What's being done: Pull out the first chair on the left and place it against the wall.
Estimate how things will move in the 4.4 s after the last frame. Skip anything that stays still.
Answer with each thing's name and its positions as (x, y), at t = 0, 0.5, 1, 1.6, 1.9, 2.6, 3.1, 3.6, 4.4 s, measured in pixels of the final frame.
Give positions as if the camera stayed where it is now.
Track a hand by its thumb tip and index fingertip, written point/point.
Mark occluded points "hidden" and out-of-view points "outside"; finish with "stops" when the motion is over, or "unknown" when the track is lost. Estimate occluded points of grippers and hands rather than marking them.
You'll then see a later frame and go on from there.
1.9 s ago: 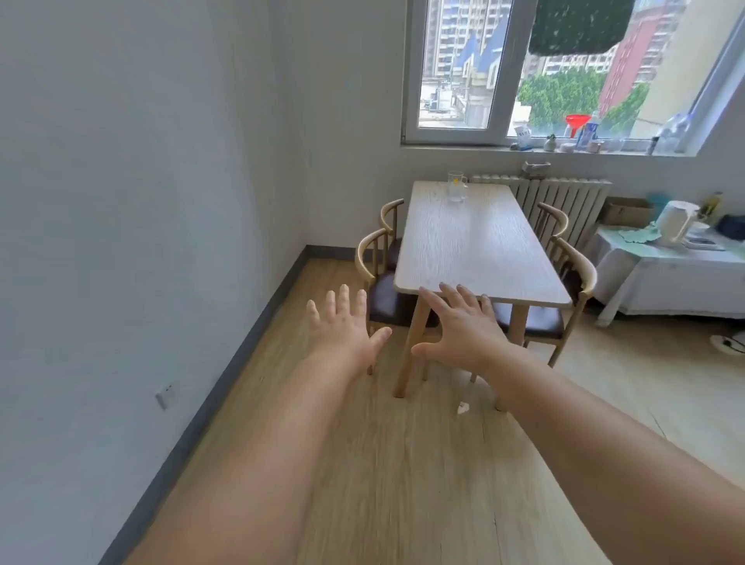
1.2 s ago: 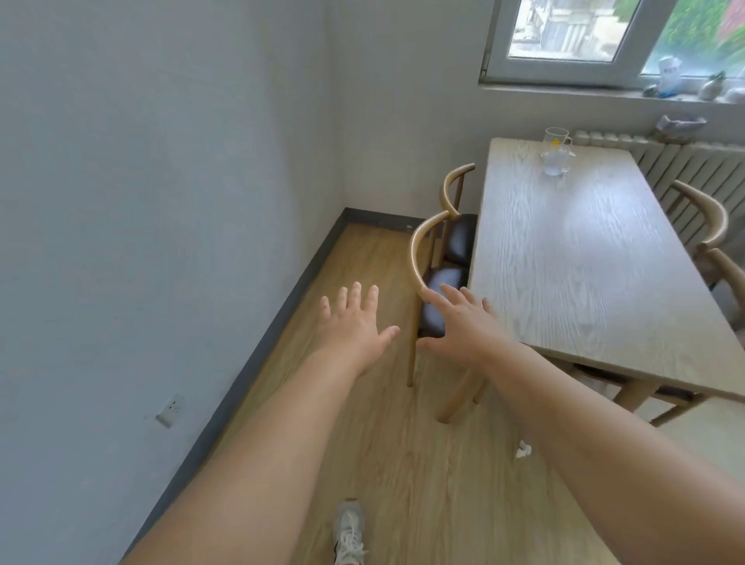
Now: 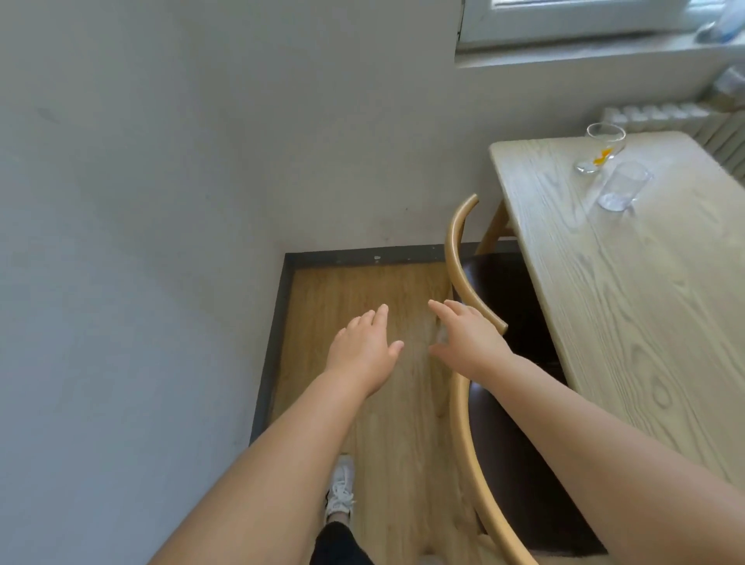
wooden chair with brown seat: (495, 291) (495, 291) (495, 291) (487, 289) (473, 280) (377, 267) (326, 260) (319, 262) (322, 265)
left hand: (400, 337)/(383, 299) (430, 262)/(425, 241) (463, 279)/(444, 271) (465, 283)/(457, 288) (438, 271)/(431, 277) (327, 256)/(324, 262) (261, 247)/(260, 250) (245, 242)/(241, 245) (340, 250)/(347, 236)
right hand: (432, 343)/(431, 294) (449, 285)/(466, 253) (468, 302)/(482, 284) (466, 310)/(463, 299) (440, 297)/(438, 288) (336, 283)/(335, 277) (261, 269)/(267, 256) (249, 271)/(259, 264) (357, 276)/(373, 271)

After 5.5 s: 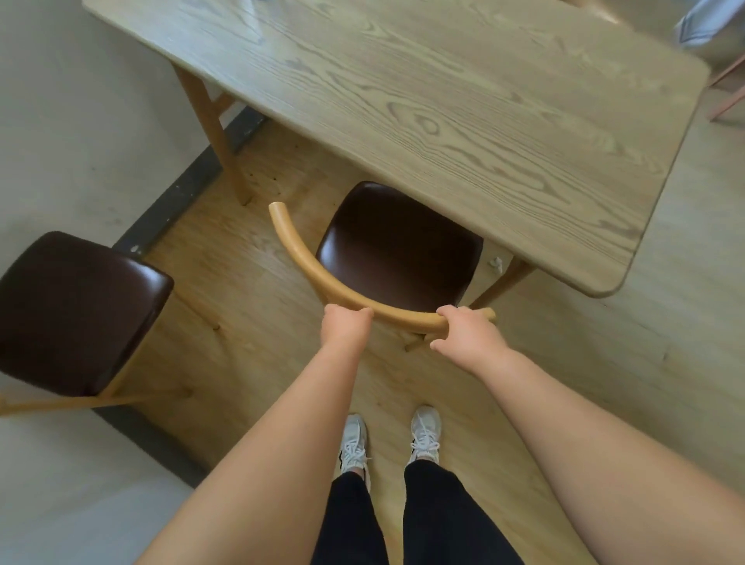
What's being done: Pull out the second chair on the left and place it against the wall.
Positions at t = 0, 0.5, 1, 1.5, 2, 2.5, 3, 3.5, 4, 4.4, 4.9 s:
wooden chair with brown seat: (393, 256) (383, 263) (376, 284) (308, 344) (249, 423) (236, 430) (237, 430) (227, 436) (231, 438) (200, 420) (190, 420)
left hand: (367, 310)/(343, 313) (409, 307)/(400, 318) (380, 349)/(374, 352) (288, 465)/(283, 470) outside outside outside outside outside outside outside
right hand: (433, 339)/(436, 313) (471, 329)/(455, 311) (449, 372)/(418, 360) (366, 473)/(340, 464) outside outside outside outside outside outside outside/(154, 564)

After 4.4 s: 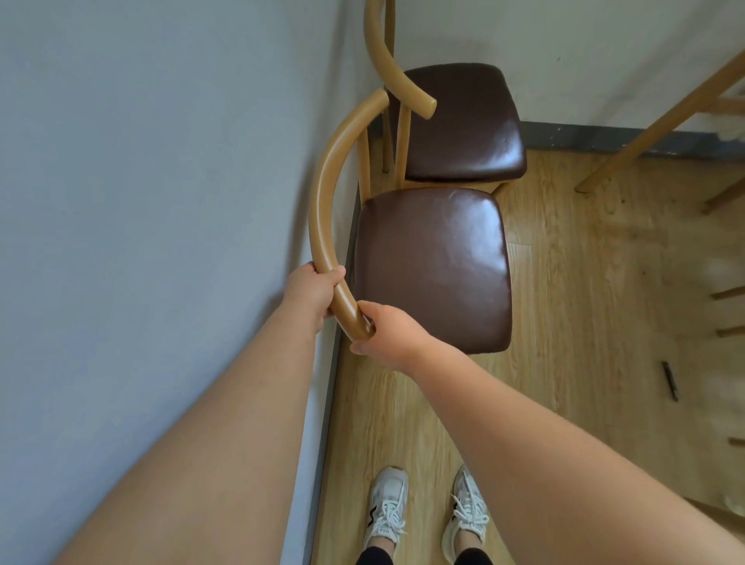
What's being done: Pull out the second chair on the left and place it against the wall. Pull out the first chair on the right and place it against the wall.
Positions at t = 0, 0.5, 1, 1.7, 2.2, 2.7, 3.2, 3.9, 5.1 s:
left hand: (341, 268)/(333, 268) (339, 268)/(325, 259) (513, 313)/(486, 271) outside outside outside outside outside outside
right hand: (353, 345)/(350, 322) (391, 324)/(404, 301) (579, 369)/(587, 340) outside unknown

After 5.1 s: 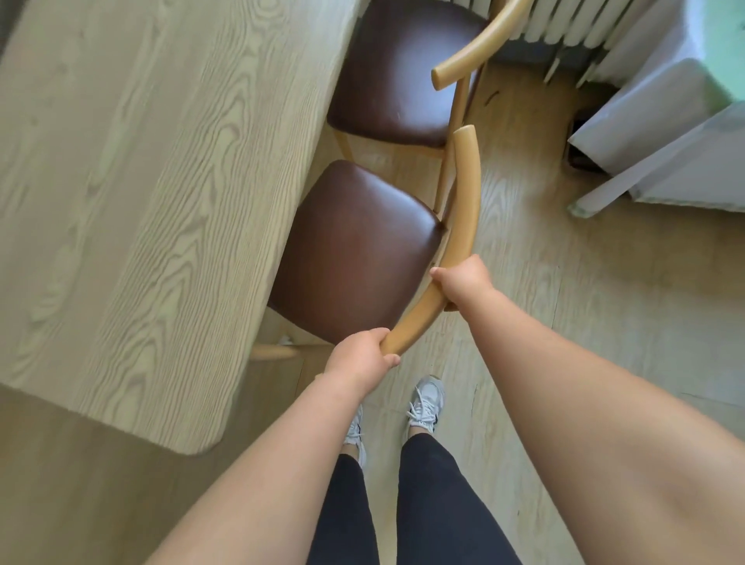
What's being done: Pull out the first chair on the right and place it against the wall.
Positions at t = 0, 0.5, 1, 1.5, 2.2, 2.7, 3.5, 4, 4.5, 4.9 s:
wooden chair with brown seat: (367, 254) (372, 325) (348, 426) (353, 548) outside outside outside outside outside outside
left hand: (397, 354)/(394, 346) (380, 436)/(374, 419) (296, 534)/(310, 515) outside outside outside outside outside outside outside
right hand: (430, 271)/(453, 271) (444, 374)/(466, 373) (422, 499)/(433, 503) outside outside outside outside outside outside outside

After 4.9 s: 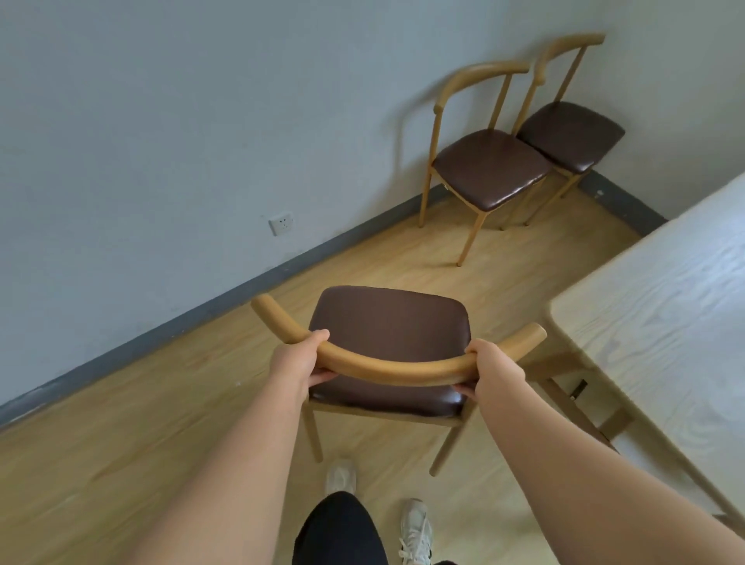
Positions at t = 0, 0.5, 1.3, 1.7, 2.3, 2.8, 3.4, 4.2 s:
wooden chair with brown seat: (390, 347) (348, 218) (395, 136) (383, 138) (366, 165) (365, 170) (364, 143) (361, 125)
left hand: (330, 334)/(314, 344) (313, 223)/(305, 234) (368, 154)/(358, 165) (362, 159)/(355, 168) (325, 190)/(320, 193) (322, 206)/(321, 209) (335, 161)/(343, 157) (328, 146)/(336, 145)
right hand: (457, 350)/(473, 361) (408, 250)/(422, 268) (433, 184)/(439, 204) (404, 206)/(403, 213) (387, 244)/(396, 265) (375, 253)/(381, 262) (330, 204)/(331, 213) (315, 157)/(324, 161)

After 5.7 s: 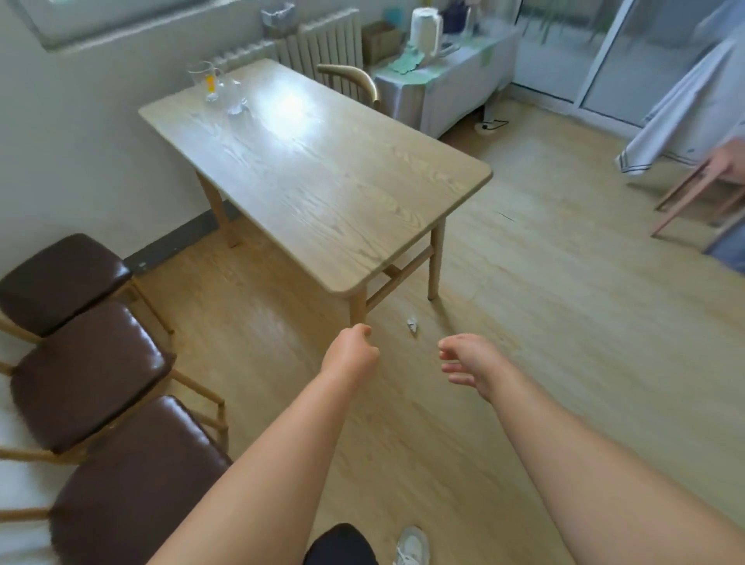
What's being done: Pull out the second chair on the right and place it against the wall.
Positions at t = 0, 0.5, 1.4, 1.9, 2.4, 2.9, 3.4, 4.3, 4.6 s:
wooden chair with brown seat: (352, 84) (352, 84) (352, 84) (352, 84) (352, 84) (352, 84) (344, 87) (369, 98) (397, 106)
left hand: (368, 344)/(366, 323) (445, 230)/(445, 217) (518, 131)/(509, 128) (474, 101)/(463, 103) (444, 75)/(434, 82) (391, 79)/(383, 86) (380, 96)/(372, 103) (402, 111)/(397, 113) (426, 124)/(424, 127)
right hand: (440, 347)/(438, 348) (507, 223)/(505, 226) (572, 111)/(571, 111) (511, 78)/(509, 81) (467, 49)/(462, 56) (404, 57)/(402, 65) (365, 72)/(367, 79) (394, 95)/(395, 101) (425, 106)/(427, 112)

